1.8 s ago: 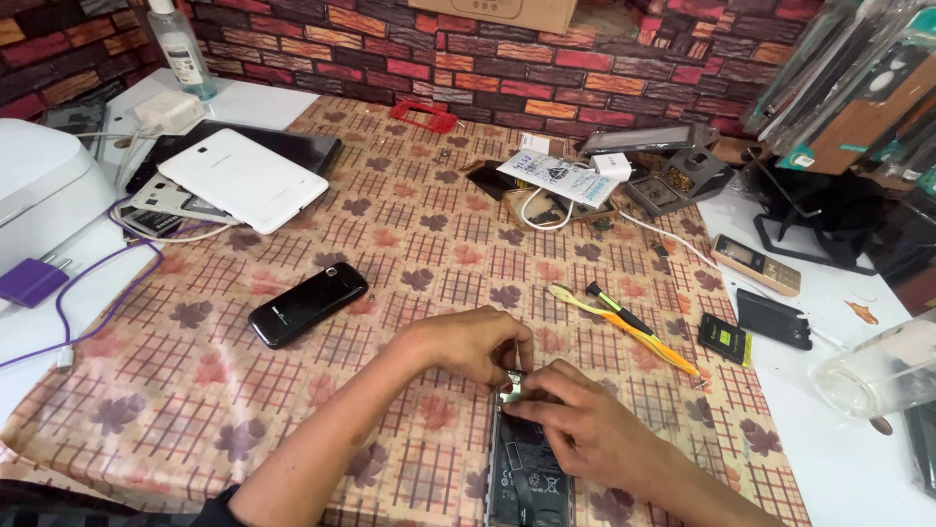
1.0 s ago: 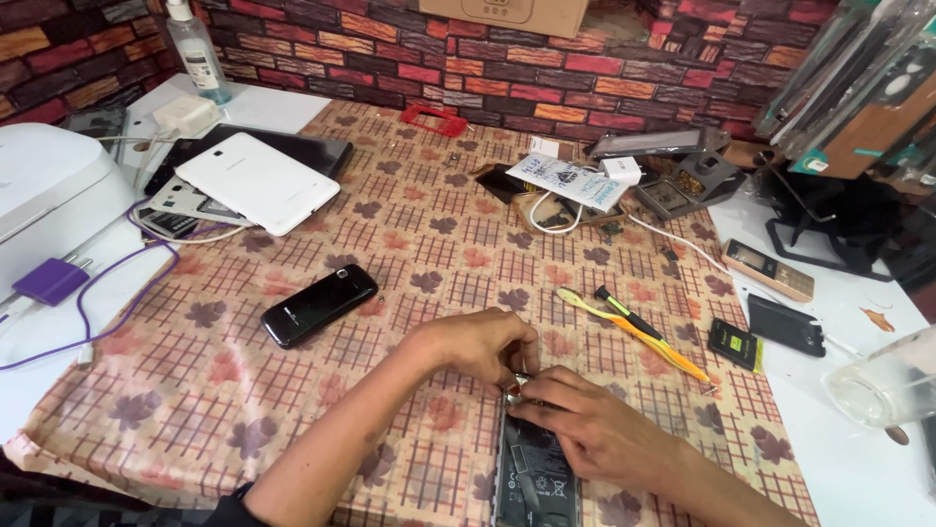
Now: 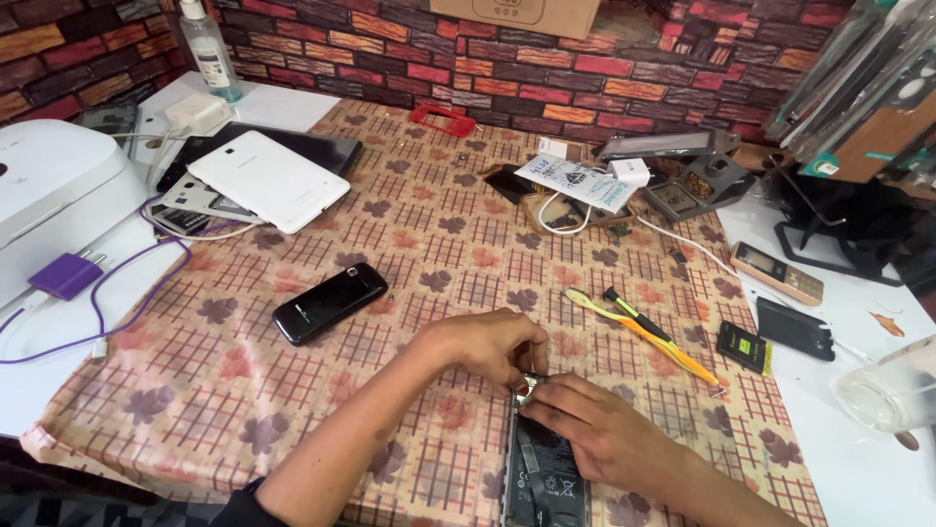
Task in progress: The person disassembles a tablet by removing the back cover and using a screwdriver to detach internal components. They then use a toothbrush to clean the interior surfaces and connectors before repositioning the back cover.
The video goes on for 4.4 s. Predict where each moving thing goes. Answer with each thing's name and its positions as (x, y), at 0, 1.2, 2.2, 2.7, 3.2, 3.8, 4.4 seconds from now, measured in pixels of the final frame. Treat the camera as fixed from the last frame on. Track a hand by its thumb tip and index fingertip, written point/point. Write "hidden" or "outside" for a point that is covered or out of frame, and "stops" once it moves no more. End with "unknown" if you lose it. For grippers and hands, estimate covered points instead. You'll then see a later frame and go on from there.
yellow and orange toothbrush: (642, 331) (642, 331) (640, 330) (630, 357) (642, 405) (637, 387) (634, 394)
left hand: (516, 395)/(534, 371) (486, 344)/(480, 323) (522, 413)/(524, 374) (510, 411)/(511, 374) (507, 406)/(519, 374) stops
right hand: (577, 439)/(528, 410) (563, 422)/(531, 412) (643, 347)/(642, 328) (644, 378)/(629, 356) (654, 409)/(633, 393) (651, 405)/(633, 392) (644, 408)/(630, 395)

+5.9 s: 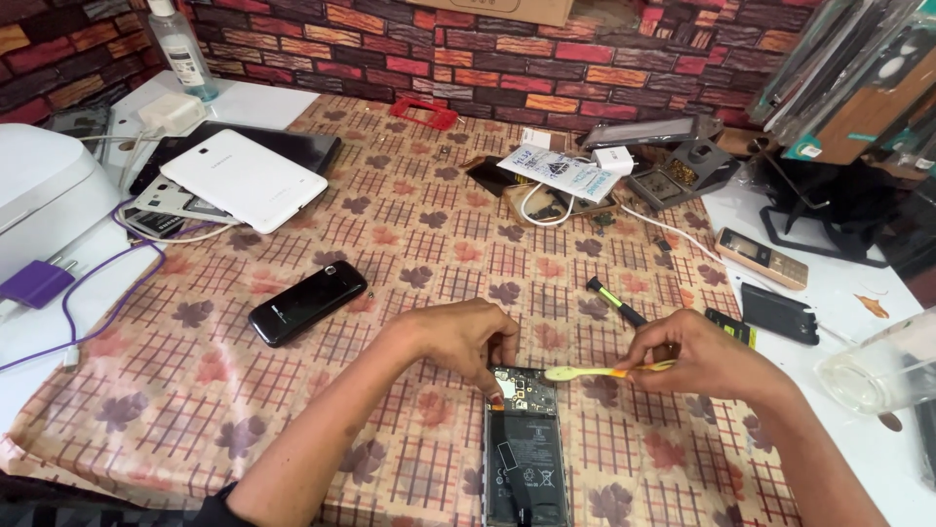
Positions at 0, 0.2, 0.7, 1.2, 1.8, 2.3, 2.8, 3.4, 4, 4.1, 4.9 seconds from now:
yellow and orange toothbrush: (623, 372) (584, 373) (575, 368) (566, 375) (579, 389) (576, 389) (596, 385) (618, 385) (662, 301) (688, 276) (664, 307)
left hand: (490, 403)/(497, 368) (488, 404)/(497, 366) (489, 402)/(495, 366) (495, 354)/(501, 362) (500, 376)/(499, 367) (501, 375)/(499, 368) (496, 393)/(495, 367) (498, 393)/(500, 367) (524, 394)/(515, 366) (510, 415)/(515, 367) (529, 401)/(537, 363)
right hand: (628, 384)/(618, 375) (595, 383)/(585, 374) (587, 383)/(578, 379) (575, 387)/(569, 386) (587, 401)/(574, 396) (592, 404)/(578, 396) (617, 397)/(602, 389) (636, 402)/(623, 395) (663, 322)/(659, 307) (692, 292)/(691, 271) (627, 336)/(628, 317)

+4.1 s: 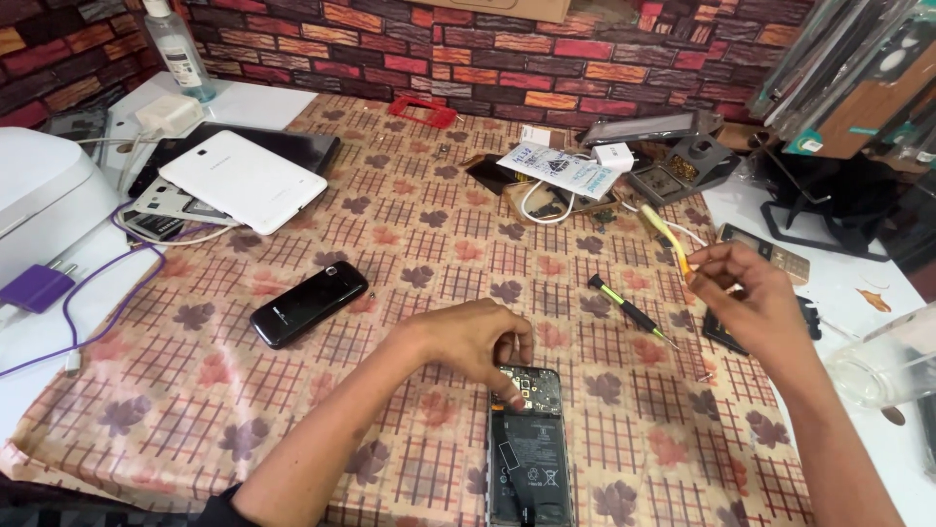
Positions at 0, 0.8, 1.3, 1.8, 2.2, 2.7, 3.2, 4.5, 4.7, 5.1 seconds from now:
yellow and orange toothbrush: (687, 269) (663, 301) (663, 301) (662, 303) (634, 357) (627, 365) (625, 368) (611, 369) (635, 377) (617, 382)
black and green screwdriver: (629, 309) (621, 317) (607, 330) stops
left hand: (510, 412)/(515, 364) (528, 398)/(536, 359) (519, 380)/(520, 337) (526, 369)/(534, 342) (519, 397)/(526, 349) (522, 397)/(525, 353) (504, 395)/(524, 358) (505, 391)/(524, 357) (506, 393)/(526, 355) (498, 384)/(531, 360)
right hand: (691, 285)/(690, 264) (626, 331)/(627, 311) (609, 344)/(602, 293) (663, 319)/(658, 290) (649, 368)/(627, 354) (638, 381)/(618, 370) (637, 381)/(618, 366) (623, 381)/(609, 369) (629, 392)/(619, 380) (631, 389)/(613, 377)

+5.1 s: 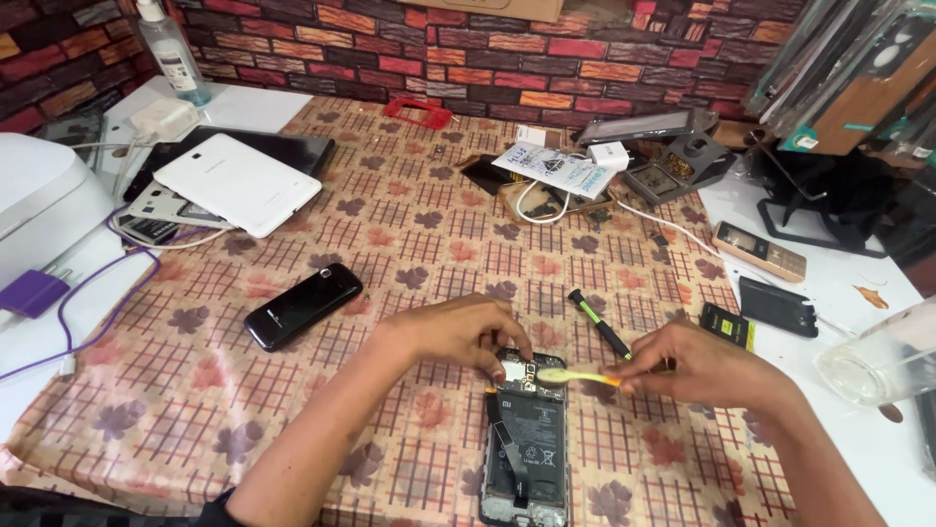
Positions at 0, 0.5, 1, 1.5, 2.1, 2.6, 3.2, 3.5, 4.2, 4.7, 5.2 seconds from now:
yellow and orange toothbrush: (616, 382) (581, 385) (570, 375) (588, 360) (570, 358) (572, 378) (591, 378) (596, 369) (602, 374) (618, 359) (626, 358)
left hand: (498, 385)/(530, 361) (479, 355)/(525, 358) (482, 359)/(528, 344) (488, 350)/(511, 347) (502, 333)/(507, 348) (514, 339)/(502, 354) (503, 373)/(508, 348) (501, 373)/(505, 348) (503, 374)/(504, 347) (505, 380)/(513, 348) (508, 382)/(526, 369)
right hand: (630, 389)/(613, 377) (584, 387)/(565, 376) (594, 373)/(563, 376) (618, 365)/(586, 365) (597, 366)/(574, 362) (576, 389)/(568, 388) (595, 391)/(582, 382) (604, 381)/(586, 369) (616, 381)/(595, 370) (626, 376)/(612, 362) (636, 381)/(618, 367)

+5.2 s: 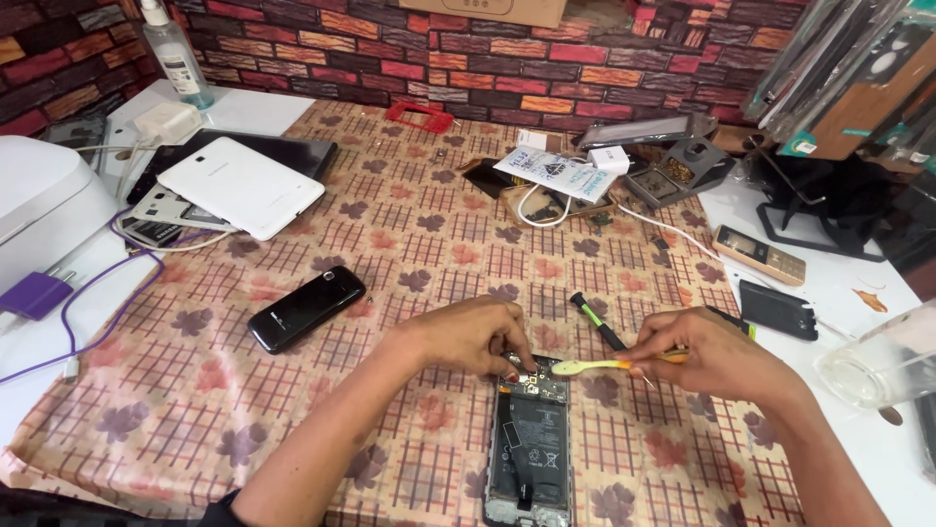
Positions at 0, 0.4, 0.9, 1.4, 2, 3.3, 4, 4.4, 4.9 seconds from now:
yellow and orange toothbrush: (627, 363) (633, 309) (644, 316) (645, 319) (635, 389) (633, 377) (613, 395) (583, 369) (585, 388)
left hand: (511, 386)/(528, 374) (507, 397)/(517, 354) (496, 393)/(504, 354) (511, 392)/(519, 358) (511, 393)/(517, 366) (507, 398)/(515, 361) (497, 355)/(527, 364) (494, 349)/(522, 357) (489, 343)/(528, 357)
right hand: (637, 386)/(619, 372) (641, 328)/(624, 312) (650, 328)/(635, 301) (649, 332)/(637, 306) (640, 393)/(620, 384) (637, 387)/(611, 378) (626, 394)/(592, 385) (608, 386)/(566, 374) (613, 394)/(569, 385)

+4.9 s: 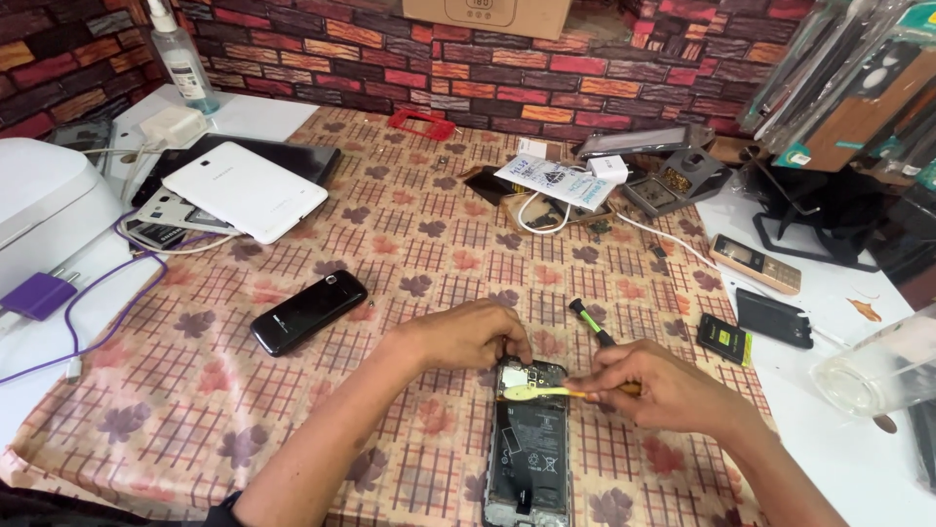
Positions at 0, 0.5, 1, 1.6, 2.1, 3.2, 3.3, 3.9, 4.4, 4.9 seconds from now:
opened smartphone with exposed battery: (528, 445) (527, 445) (526, 447) (521, 446) (527, 446) (525, 452) (523, 448) (533, 404) (520, 331) (251, 207)
yellow and orange toothbrush: (582, 392) (613, 400) (573, 368) (575, 373) (676, 296) (664, 329) stops
left hand: (487, 347)/(526, 362) (482, 352)/(523, 363) (500, 352)/(520, 342) (486, 350)/(521, 339) (499, 430)/(528, 359) (553, 434)/(551, 372) (563, 405)/(540, 371) (545, 311)/(534, 311) (536, 323)/(487, 253) (265, 189)/(173, 188)
right hand: (609, 399)/(566, 389) (626, 410)/(586, 399) (602, 378)/(565, 371) (613, 385)/(570, 376) (693, 316)/(673, 285) (545, 521)/(504, 501) (542, 512)/(502, 486) (569, 455)/(552, 405) (551, 408)/(540, 348) (560, 427)/(512, 365)

